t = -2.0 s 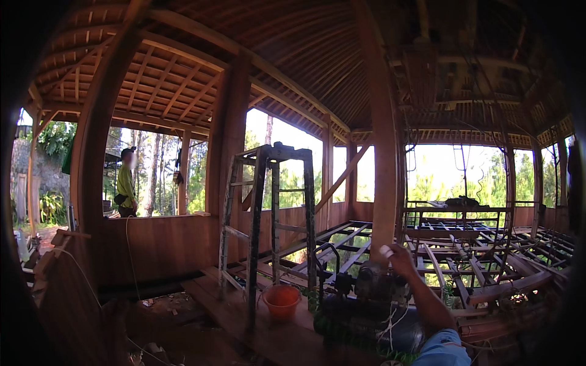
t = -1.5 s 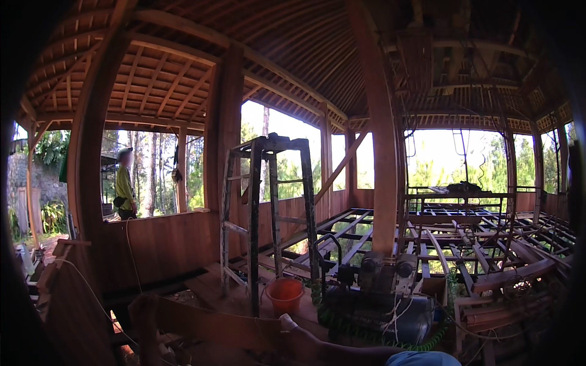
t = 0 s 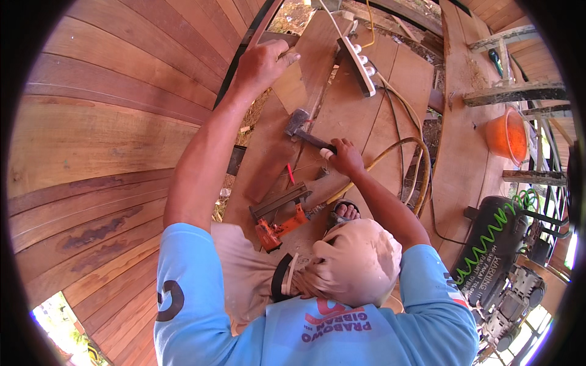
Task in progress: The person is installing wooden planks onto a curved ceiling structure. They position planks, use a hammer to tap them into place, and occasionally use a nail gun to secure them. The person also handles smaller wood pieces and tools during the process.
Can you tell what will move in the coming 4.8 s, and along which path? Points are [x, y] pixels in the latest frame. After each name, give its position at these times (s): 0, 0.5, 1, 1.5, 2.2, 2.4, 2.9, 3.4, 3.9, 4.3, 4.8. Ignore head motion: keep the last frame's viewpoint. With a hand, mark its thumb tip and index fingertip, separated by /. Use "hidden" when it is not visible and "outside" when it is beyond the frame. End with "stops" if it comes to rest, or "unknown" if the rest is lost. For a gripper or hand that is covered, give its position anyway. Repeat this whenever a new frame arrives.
black-handled hatchet: [309, 136] [311, 142] [340, 129] [313, 89] [320, 101] [321, 104] [328, 113] [408, 121] [333, 112] [340, 107] [353, 116]
thin light wooden plank: [287, 82] [284, 81] [291, 84] [297, 86] [303, 92] [306, 93] [311, 93] [313, 86] [312, 91] [316, 89] [317, 79]
left hand: [299, 57]/[281, 57] [273, 70]/[270, 65] [282, 81]/[279, 77] [290, 89]/[284, 88] [299, 94]/[287, 99] [303, 96]/[294, 96] [305, 99]/[296, 99] [307, 95]/[299, 94] [311, 99]/[299, 99] [314, 91]/[304, 91] [314, 85]/[308, 78]
right hand: [324, 151]/[334, 141] [313, 164]/[329, 153] [334, 170]/[342, 154] [318, 138]/[332, 123] [324, 143]/[336, 138] [324, 146]/[335, 142] [328, 147]/[340, 144] [352, 132]/[366, 120] [330, 150]/[342, 148] [330, 146]/[341, 145] [352, 157]/[358, 149]

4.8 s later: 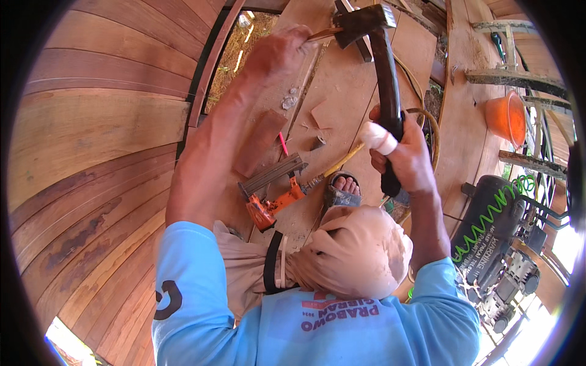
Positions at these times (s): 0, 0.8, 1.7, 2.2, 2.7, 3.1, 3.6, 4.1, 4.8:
black-handled hatchet: [387, 81] [420, 81] [384, 104] [398, 88] [411, 64] [441, 66] [456, 101] [534, 205] [393, 105]
thin light wooden plank: [318, 38] [335, 45] [293, 101] [341, 114] [348, 92] [354, 67] [365, 65] [369, 67] [344, 66]
left hand: [314, 43]/[306, 36] [328, 40]/[316, 35] [281, 57]/[285, 64] [321, 86]/[324, 87] [317, 86]/[315, 83] [346, 77]/[340, 72] [357, 71]/[349, 64] [357, 73]/[347, 66] [337, 77]/[333, 68]
right hand: [367, 129]/[369, 119] [378, 133]/[389, 116] [359, 142]/[367, 137] [387, 125]/[365, 113] [388, 86]/[374, 93] [387, 100]/[394, 100] [399, 138]/[409, 135] [470, 163]/[454, 144] [374, 138]/[385, 140]

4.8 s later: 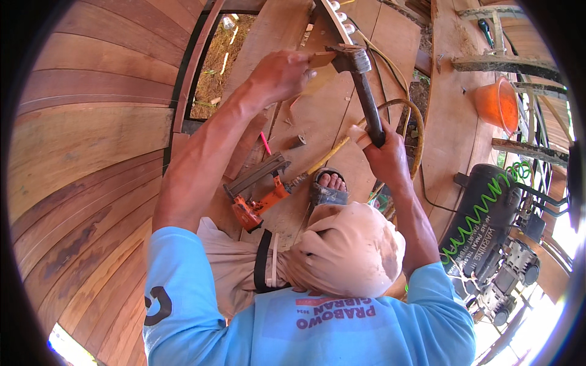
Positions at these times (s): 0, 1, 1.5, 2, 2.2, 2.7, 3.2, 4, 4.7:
black-handled hatchet: [364, 96] [336, 101] [325, 139] stops
thin light wooden plank: [320, 61] [271, 63] [266, 68] [193, 113] [203, 122] [222, 139] [203, 142] [176, 147] [180, 188]
narrow light wood offcut: hidden hidden [298, 98] [328, 71] [340, 92] [328, 101] stops
short reddish-brown wood block: [245, 146] [245, 146] [245, 146] [245, 146] [245, 146] [245, 146] [234, 153] [155, 168] [166, 175]
left hand: [314, 72]/[309, 63] [257, 35]/[264, 37] [252, 31]/[257, 34] [168, 67]/[175, 66] [205, 90]/[205, 93] [225, 124]/[223, 121] [201, 149]/[201, 148] [173, 156]/[184, 144] [177, 188]/[182, 168]
right hand: [355, 132]/[367, 133] [343, 122]/[352, 121] [313, 80]/[299, 86] [325, 64]/[331, 58] [343, 88]/[349, 83] [280, 119]/[281, 111] [260, 121]/[267, 121] [158, 93]/[166, 97] [188, 123]/[183, 131]

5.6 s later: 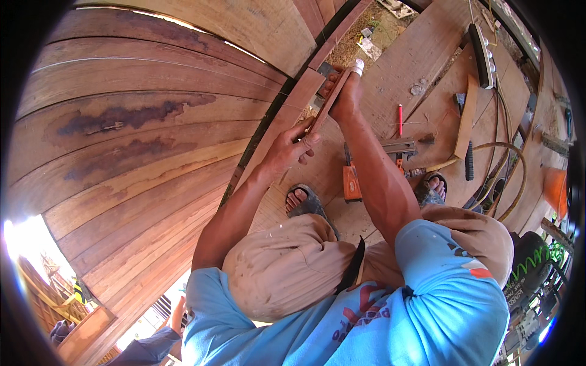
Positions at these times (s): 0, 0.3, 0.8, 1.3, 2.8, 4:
thin light wooden plank: [309, 128] [302, 126] [307, 109] [311, 86] [281, 83] [280, 86]
short reddish-brown wood block: [330, 102] [312, 92] [313, 88] [311, 60] [294, 61] [293, 62]
left hand: [317, 133]/[315, 120] [299, 122]/[305, 114] [312, 114]/[307, 99] [309, 90]/[312, 78] [268, 98]/[267, 88] [270, 102]/[268, 99]
right hand: [353, 65]/[333, 67] [343, 69]/[322, 72] [317, 74]/[309, 75] [295, 55]/[306, 38] [296, 47]/[304, 48] [302, 53]/[310, 49]

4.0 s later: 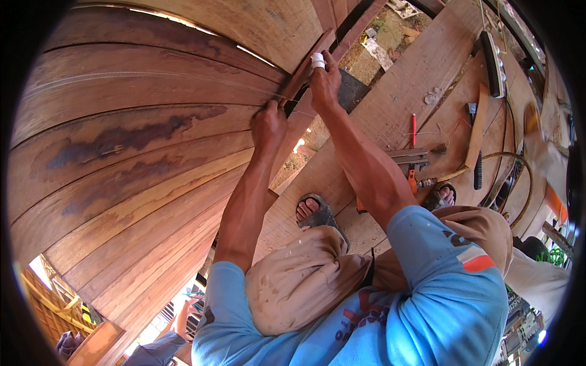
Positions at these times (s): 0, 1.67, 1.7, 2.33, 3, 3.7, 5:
thin light wooden plank: [291, 91] [294, 82] [294, 82] [283, 102] stops
left hand: [280, 108]/[278, 104] [287, 100]/[281, 103] [287, 101]/[281, 103] [274, 122]/[267, 115] [277, 115]/[272, 112] [273, 112]/[271, 112] [273, 112]/[270, 109]

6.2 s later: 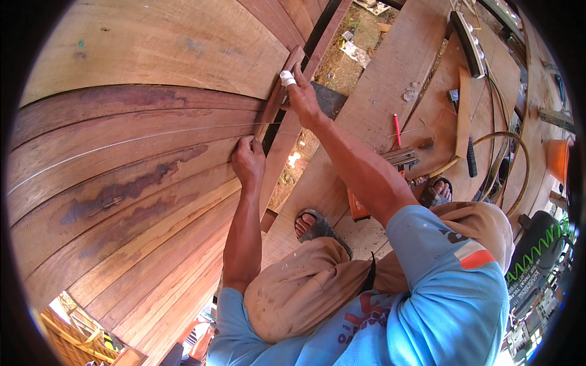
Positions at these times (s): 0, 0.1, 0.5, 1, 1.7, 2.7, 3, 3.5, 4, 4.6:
thin light wooden plank: [266, 121] [265, 121] [266, 120] [265, 121] [271, 110] [278, 108] [286, 103] [305, 77] [360, 133] hidden
short reddish-brown wood block: [281, 88] [281, 87] [281, 87] [280, 88] [281, 87] [290, 89] [320, 78] [354, 67] [405, 115] [279, 9]
left hand: [255, 140]/[252, 138] [256, 140]/[253, 139] [257, 140]/[254, 139] [257, 140]/[254, 138] [266, 125]/[259, 120] [271, 123]/[262, 117] [270, 130]/[264, 125] [331, 107]/[326, 87] [335, 118]/[334, 79] outside
right hand: [285, 80]/[296, 66] [285, 80]/[296, 65] [286, 80]/[297, 65] [287, 77]/[297, 64] [288, 72]/[299, 65] [290, 71]/[292, 75] [335, 57]/[329, 63] [391, 58]/[370, 54] [456, 107]/[391, 53] [438, 55]/[375, 26]

